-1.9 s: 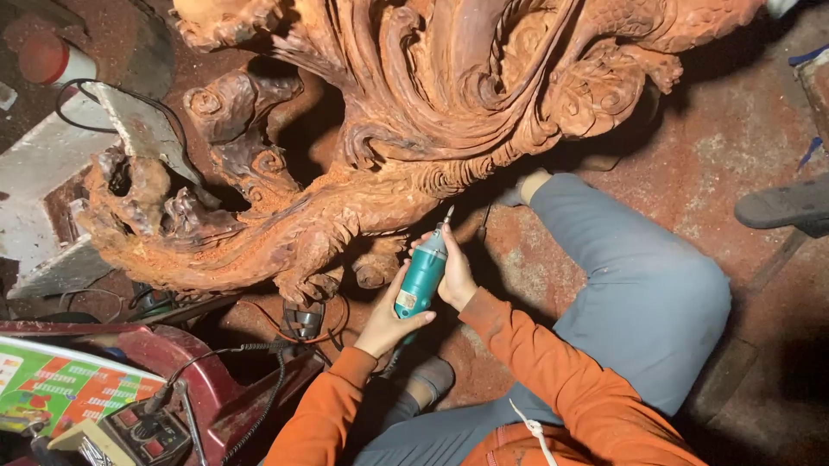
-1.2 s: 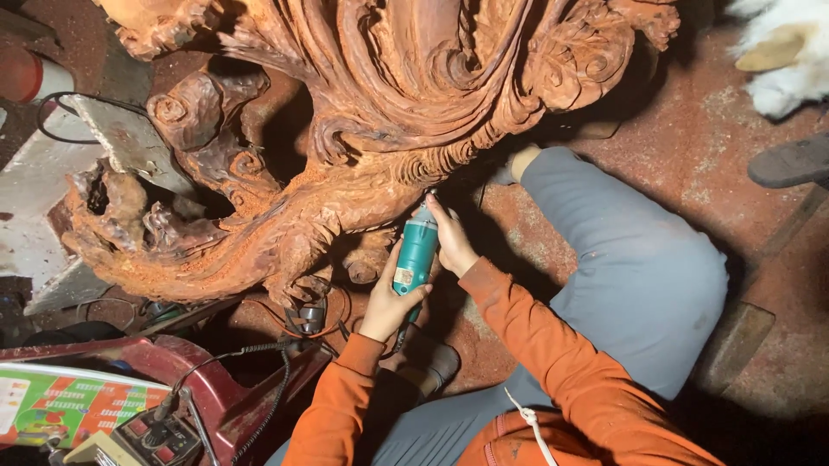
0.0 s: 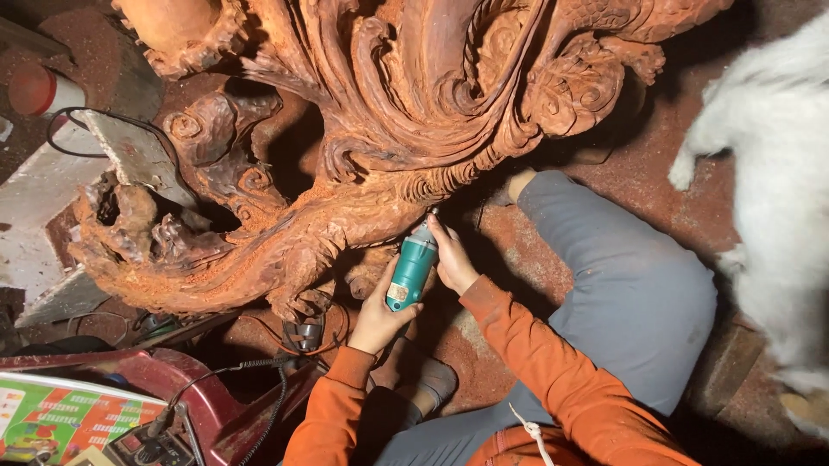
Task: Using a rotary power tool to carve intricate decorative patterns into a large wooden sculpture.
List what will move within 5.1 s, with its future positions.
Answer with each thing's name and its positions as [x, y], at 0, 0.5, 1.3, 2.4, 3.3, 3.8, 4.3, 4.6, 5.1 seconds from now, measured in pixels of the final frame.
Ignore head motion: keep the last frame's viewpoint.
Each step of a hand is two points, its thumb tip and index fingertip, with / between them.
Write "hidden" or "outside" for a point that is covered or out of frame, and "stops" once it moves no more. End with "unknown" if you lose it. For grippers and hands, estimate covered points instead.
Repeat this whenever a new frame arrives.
teal rotary carving tool: [413, 267] [413, 267] [415, 275] [415, 275] [412, 274] [404, 276] [406, 273] [403, 278] [396, 282]
left hand: [428, 305]/[401, 252] [429, 303]/[400, 254] [437, 308]/[400, 263] [437, 309]/[400, 260] [432, 306]/[398, 254] [426, 308]/[392, 259] [424, 309]/[392, 258] [423, 313]/[390, 262] [420, 316]/[383, 268]
right hand: [430, 216]/[421, 222] [428, 216]/[419, 224] [420, 222]/[412, 230] [424, 220]/[414, 228] [421, 217]/[411, 224] [414, 224]/[407, 232] [419, 217]/[407, 226] [415, 222]/[403, 228] [405, 230]/[396, 238]

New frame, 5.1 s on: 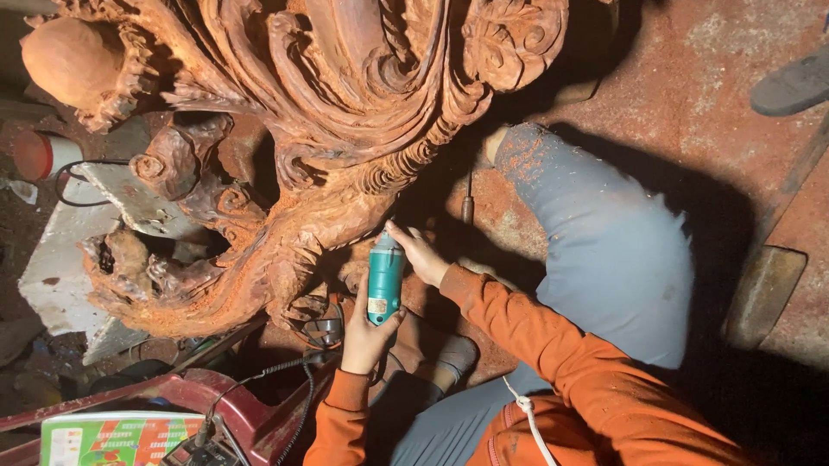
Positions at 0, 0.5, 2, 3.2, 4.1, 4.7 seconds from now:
teal rotary carving tool: [385, 278] [384, 283] [377, 288] [377, 285] [372, 291] [380, 291]
left hand: [412, 311]/[368, 268] [406, 314]/[366, 267] [402, 320]/[362, 275] [397, 319]/[361, 266] [391, 325]/[356, 276] [388, 332]/[362, 286]

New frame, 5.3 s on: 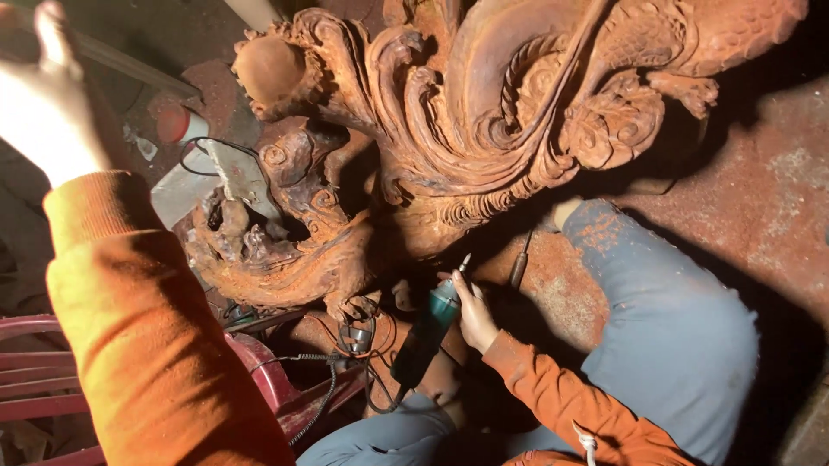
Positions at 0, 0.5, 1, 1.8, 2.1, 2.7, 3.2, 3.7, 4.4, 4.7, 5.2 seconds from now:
teal rotary carving tool: [427, 331] [431, 343] [430, 321] [431, 327] [431, 325] [428, 331] [428, 317] [419, 310] stops
right hand: [459, 274]/[439, 277] [454, 279]/[447, 283] [457, 267]/[450, 270] [460, 275]/[437, 280] [461, 273]/[443, 282] [463, 278]/[444, 282] [449, 275]/[440, 276] [433, 266]/[423, 273] [439, 265]/[428, 269] [441, 266]/[431, 266] [441, 273]/[433, 271]

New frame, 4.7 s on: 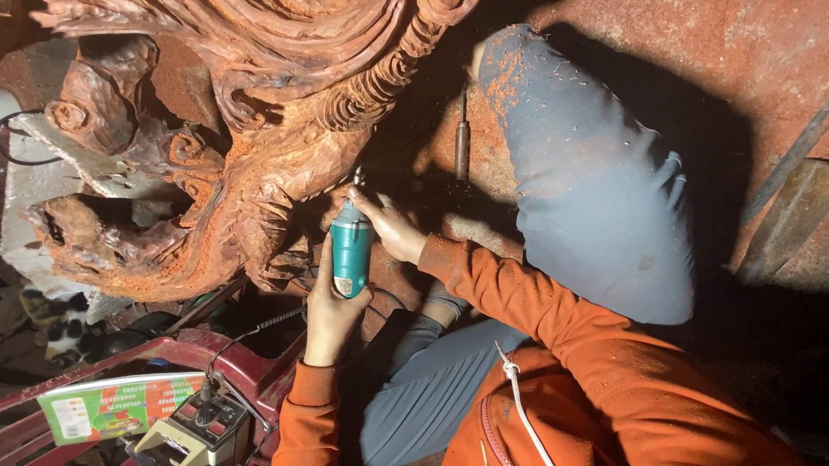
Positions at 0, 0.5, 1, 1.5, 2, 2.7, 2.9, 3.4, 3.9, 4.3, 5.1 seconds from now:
teal rotary carving tool: [351, 252] [346, 250] [337, 253] [334, 250] [333, 251] [328, 251] [329, 250] [334, 251] [339, 249] [352, 256] [354, 245]
left hand: [377, 287]/[328, 234] [372, 285]/[326, 230] [356, 293]/[319, 235] [353, 286]/[316, 230] [350, 290]/[314, 233] [344, 294]/[309, 233] [341, 294]/[308, 232] [349, 293]/[314, 230] [356, 287]/[317, 226] [377, 291]/[331, 243] [380, 280]/[333, 233]
right hand: [355, 196]/[351, 194] [363, 199]/[360, 196] [342, 192]/[347, 198] [333, 186]/[335, 194] [336, 188]/[336, 193] [338, 188]/[333, 195] [340, 187]/[330, 193] [339, 188]/[333, 189] [355, 194]/[351, 198] [350, 197]/[350, 211] [356, 188]/[362, 199]

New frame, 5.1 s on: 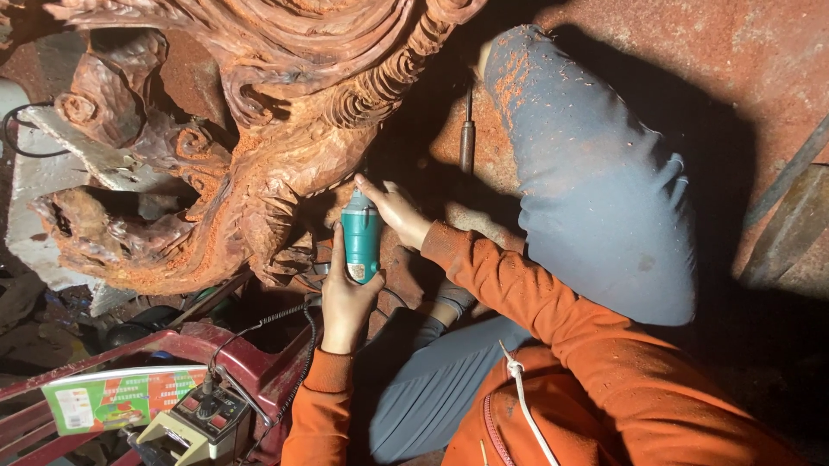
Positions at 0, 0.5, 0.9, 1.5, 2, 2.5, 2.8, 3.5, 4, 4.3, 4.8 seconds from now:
teal rotary carving tool: [360, 238] [364, 238] [365, 234] [355, 235] [358, 231] [369, 232] [378, 223] [379, 219] [380, 224] [382, 224] [377, 230]
left hand: [387, 274]/[340, 225] [391, 274]/[341, 228] [393, 267]/[346, 219] [373, 272]/[335, 214] [375, 269]/[335, 210] [393, 268]/[342, 209] [404, 263]/[354, 205] [403, 261]/[354, 205] [406, 263]/[357, 209] [408, 265]/[358, 211] [406, 266]/[353, 214]
right hand: [362, 181]/[367, 193] [358, 178]/[362, 192] [364, 171]/[365, 184] [360, 172]/[358, 185] [365, 171]/[363, 177] [365, 170]/[365, 178] [371, 153]/[374, 161] [373, 156]/[374, 174] [374, 159]/[376, 174] [374, 160]/[375, 170] [367, 169]/[368, 179]

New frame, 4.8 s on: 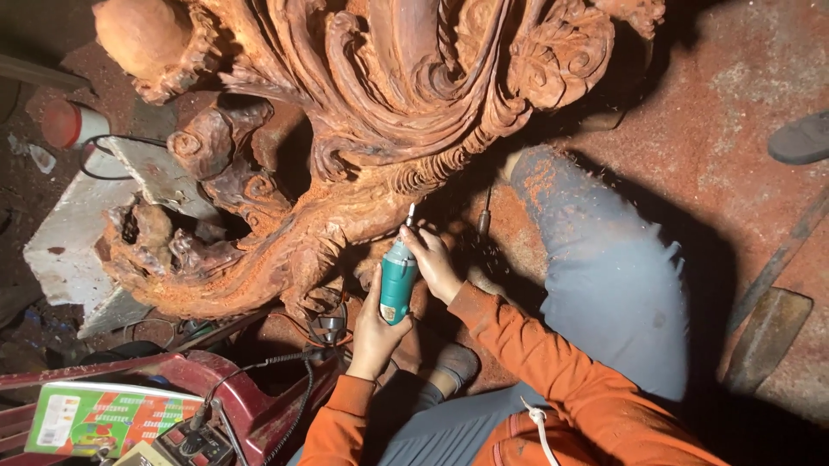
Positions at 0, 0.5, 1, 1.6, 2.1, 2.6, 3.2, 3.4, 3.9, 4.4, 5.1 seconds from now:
teal rotary carving tool: [396, 281] [406, 277] [399, 281] [386, 287] [385, 283] [382, 287] [372, 286] [373, 281] [369, 284] [362, 281] [361, 284]
left hand: [415, 318]/[378, 264] [420, 317]/[386, 262] [416, 319]/[380, 264] [391, 335]/[367, 273] [390, 329]/[368, 267] [384, 333]/[364, 272] [371, 332]/[358, 265] [369, 328]/[360, 263] [361, 332]/[352, 264] [348, 330]/[346, 262] [346, 334]/[343, 267]
right hand: [400, 229]/[396, 238] [409, 223]/[406, 238] [401, 225]/[397, 237] [396, 233]/[395, 237] [397, 227]/[397, 229] [397, 233]/[399, 230] [391, 230]/[393, 232] [396, 229]/[393, 235] [390, 230]/[394, 229] stops

